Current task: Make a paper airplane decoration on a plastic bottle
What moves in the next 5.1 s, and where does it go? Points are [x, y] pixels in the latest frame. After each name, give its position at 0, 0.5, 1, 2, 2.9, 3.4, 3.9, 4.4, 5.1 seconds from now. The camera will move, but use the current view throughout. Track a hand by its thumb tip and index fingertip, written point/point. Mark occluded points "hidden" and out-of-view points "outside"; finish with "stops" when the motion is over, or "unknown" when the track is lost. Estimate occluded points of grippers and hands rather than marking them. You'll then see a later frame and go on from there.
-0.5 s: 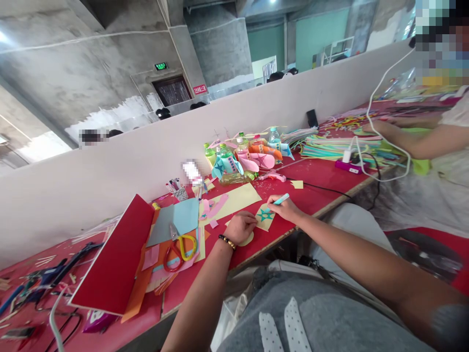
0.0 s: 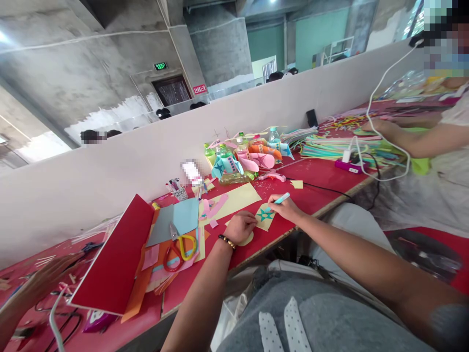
yellow paper wing with teal star: [265, 216] [265, 216] [266, 216] [265, 215] [271, 224] [264, 220] stops
left hand: [255, 223]/[259, 224] [255, 223]/[259, 224] [255, 224]/[259, 225] [255, 224]/[259, 223] [261, 231]/[260, 221] [249, 223]/[257, 224] stops
right hand: [269, 205]/[271, 208] [269, 205]/[271, 209] [265, 202]/[270, 207] [267, 198]/[265, 195] [269, 197]/[267, 196] [269, 205]/[271, 208] stops

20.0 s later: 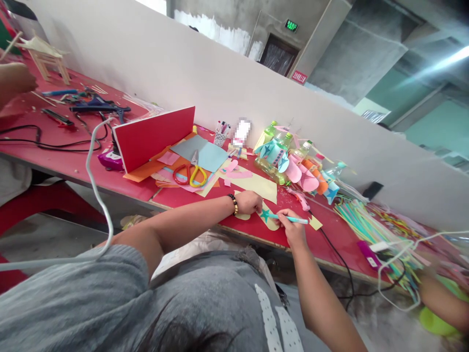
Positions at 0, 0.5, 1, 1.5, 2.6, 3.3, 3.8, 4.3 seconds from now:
left hand: [255, 208]/[260, 214] [255, 209]/[260, 214] [255, 209]/[260, 214] [255, 209]/[260, 214] [255, 209]/[260, 214] [257, 204]/[256, 204] [255, 202]/[254, 202] [260, 196]/[259, 196]
right hand: [279, 214]/[278, 217] [280, 214]/[278, 218] [280, 215]/[279, 219] [281, 215]/[279, 218] [279, 214]/[277, 217] [285, 210]/[281, 209] stops

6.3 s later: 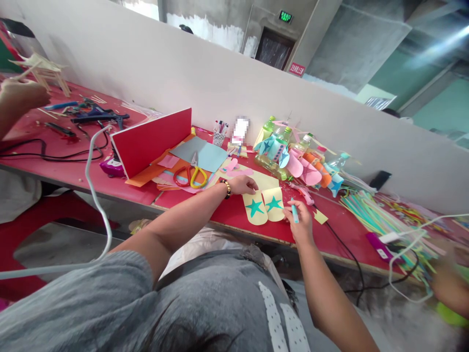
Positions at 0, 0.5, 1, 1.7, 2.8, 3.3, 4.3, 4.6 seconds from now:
yellow paper wing with teal star: [274, 204] [274, 204] [274, 204] [271, 205] [272, 205] [267, 209] stops
left hand: [254, 193]/[257, 191] [255, 193]/[258, 191] [255, 192]/[258, 191] [259, 194]/[259, 193] [258, 191]/[258, 192] [255, 193]/[255, 194] [258, 206]/[258, 201] [258, 206]/[258, 201]
right hand: [284, 209]/[288, 205] [284, 210]/[289, 205] [283, 210]/[289, 205] [281, 211]/[286, 206] [286, 207]/[288, 205] [291, 205]/[290, 204] [280, 211]/[277, 211] [279, 211]/[276, 211]

